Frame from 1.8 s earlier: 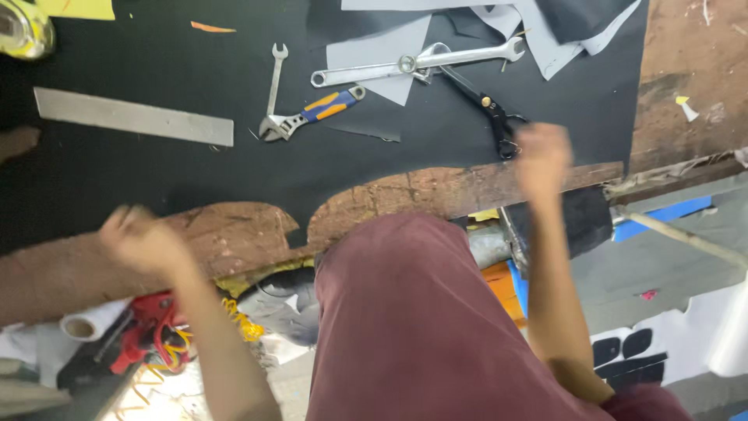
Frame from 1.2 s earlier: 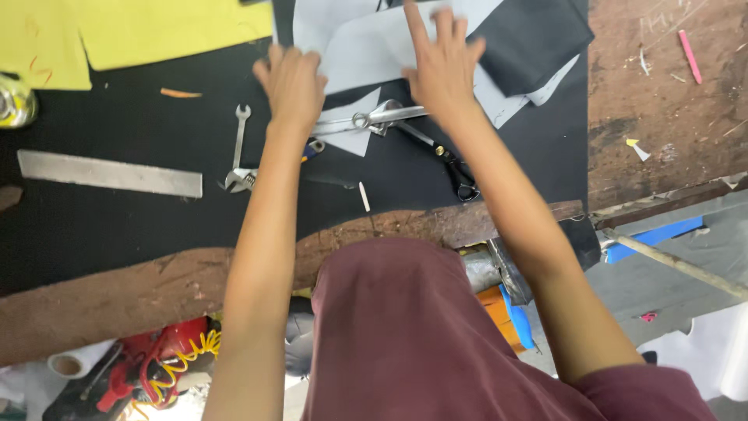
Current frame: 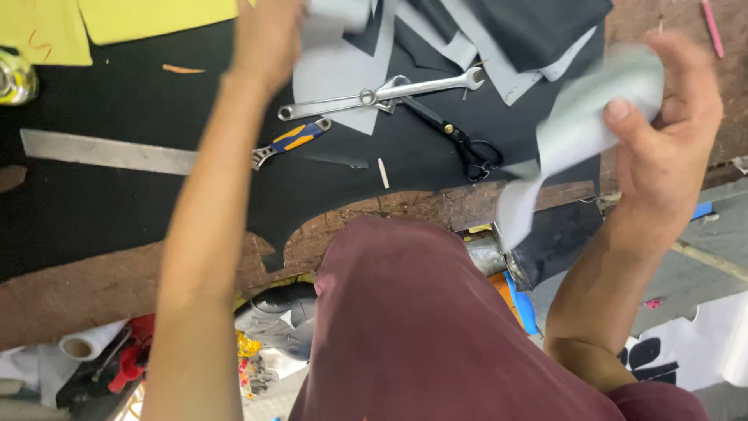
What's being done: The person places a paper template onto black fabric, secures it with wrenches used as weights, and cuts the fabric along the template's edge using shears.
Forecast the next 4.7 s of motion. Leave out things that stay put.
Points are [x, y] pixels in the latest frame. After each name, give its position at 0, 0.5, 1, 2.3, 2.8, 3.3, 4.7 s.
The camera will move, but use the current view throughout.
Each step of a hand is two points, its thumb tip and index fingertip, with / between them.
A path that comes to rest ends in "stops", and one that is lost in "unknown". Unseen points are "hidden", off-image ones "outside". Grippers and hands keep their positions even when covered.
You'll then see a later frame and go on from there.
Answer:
bunch of black and grey fabric pieces: [590, 115] [443, 101] [600, 105] [551, 116] [568, 137] [518, 118] [619, 165]
large folded black fabric with grey backing: [540, 33] [540, 33] [540, 33] [540, 33] [540, 33] [540, 33] outside
right hand: [603, 110]/[657, 40] [509, 76]/[481, 79] [590, 111]/[664, 50] [592, 122]/[673, 61] [610, 148]/[693, 92] [542, 115]/[566, 61] [661, 186]/[713, 148]

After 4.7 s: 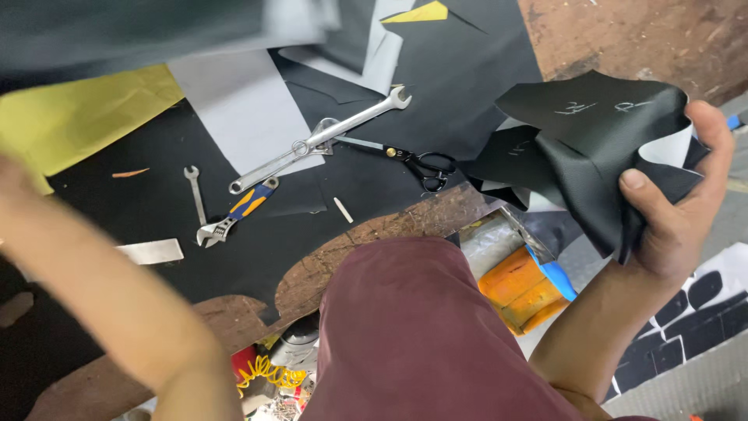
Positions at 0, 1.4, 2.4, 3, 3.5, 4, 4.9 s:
bunch of black and grey fabric pieces: [590, 152] [427, 169] [564, 197] [451, 137] [482, 156] [350, 133] hidden
large folded black fabric with grey backing: [129, 33] [39, 93] stops
left hand: [103, 65]/[81, 59] [278, 184]/[279, 158] unknown
right hand: [623, 183]/[689, 125] [451, 174]/[489, 90] [590, 227]/[655, 160] [465, 152]/[512, 79] [509, 169]/[566, 105] [447, 147]/[449, 110] outside

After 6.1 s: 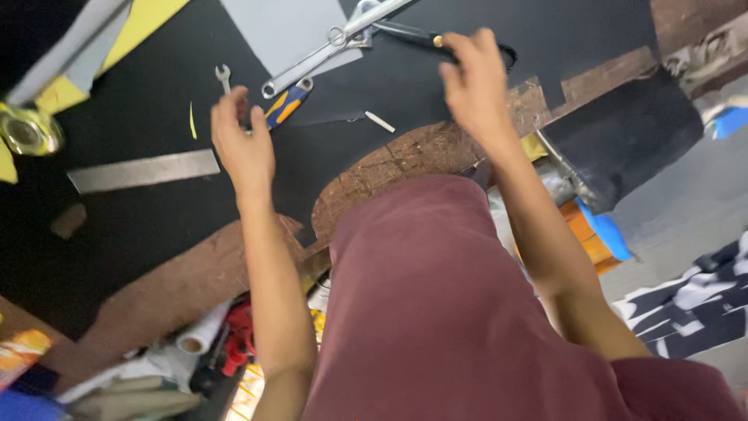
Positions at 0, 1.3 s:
right hand: [451, 70]/[452, 41] [366, 45]/outside

